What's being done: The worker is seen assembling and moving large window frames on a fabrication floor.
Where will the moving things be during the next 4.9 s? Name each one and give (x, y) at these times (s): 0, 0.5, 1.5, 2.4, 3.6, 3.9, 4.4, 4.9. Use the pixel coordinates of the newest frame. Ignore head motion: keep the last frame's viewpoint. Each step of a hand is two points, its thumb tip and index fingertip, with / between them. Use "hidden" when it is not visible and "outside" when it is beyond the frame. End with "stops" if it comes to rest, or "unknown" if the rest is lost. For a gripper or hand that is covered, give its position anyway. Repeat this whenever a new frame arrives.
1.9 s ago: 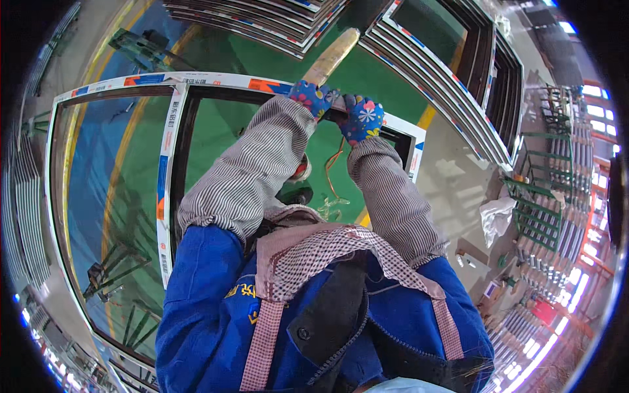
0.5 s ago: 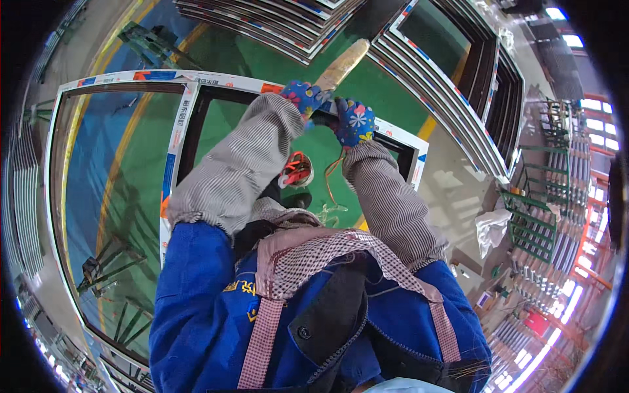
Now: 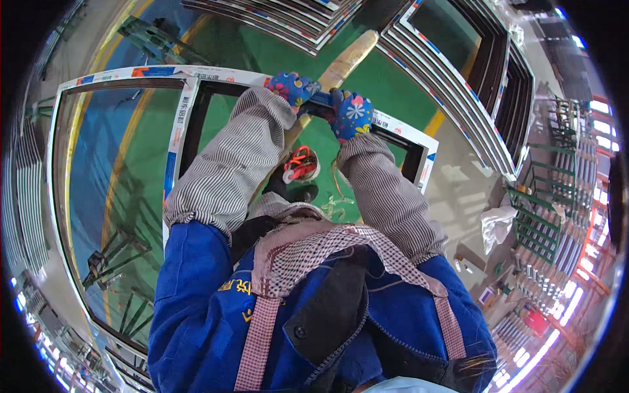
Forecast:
left hand: (307, 102)/(316, 89) (298, 95)/(304, 84) (282, 105)/(290, 74) (291, 106)/(302, 79) (299, 101)/(306, 88) (297, 105)/(309, 89) (287, 103)/(298, 81) (353, 117)/(370, 106)
right hand: (324, 116)/(333, 95) (318, 117)/(322, 90) (312, 116)/(306, 115) (302, 126)/(307, 116) (319, 108)/(324, 95) (322, 107)/(328, 95) (313, 106)/(314, 93) (344, 112)/(346, 110)

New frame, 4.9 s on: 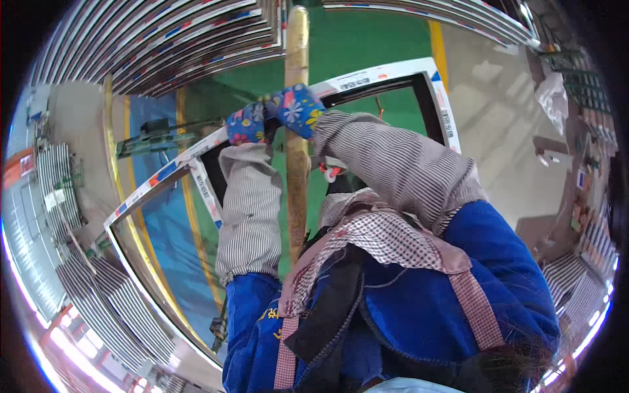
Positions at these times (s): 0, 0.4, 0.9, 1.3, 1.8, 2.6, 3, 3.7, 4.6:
large window frame with white protective tape: (215, 216) (215, 216) (215, 216) (215, 216) (250, 278) (240, 273) (246, 284) (254, 286) (244, 291)
left hand: (280, 121)/(273, 104) (260, 157)/(243, 142) (285, 131)/(272, 116) (297, 115)/(284, 101) (319, 80)/(315, 74) (262, 153)/(252, 134) (270, 144)/(261, 129) (228, 208)/(208, 191) (224, 213)/(207, 198)
right hand: (297, 108)/(297, 105) (301, 103)/(282, 96) (297, 115)/(282, 101) (305, 105)/(292, 89) (348, 86)/(346, 56) (344, 86)/(336, 56) (342, 85)/(336, 55) unknown

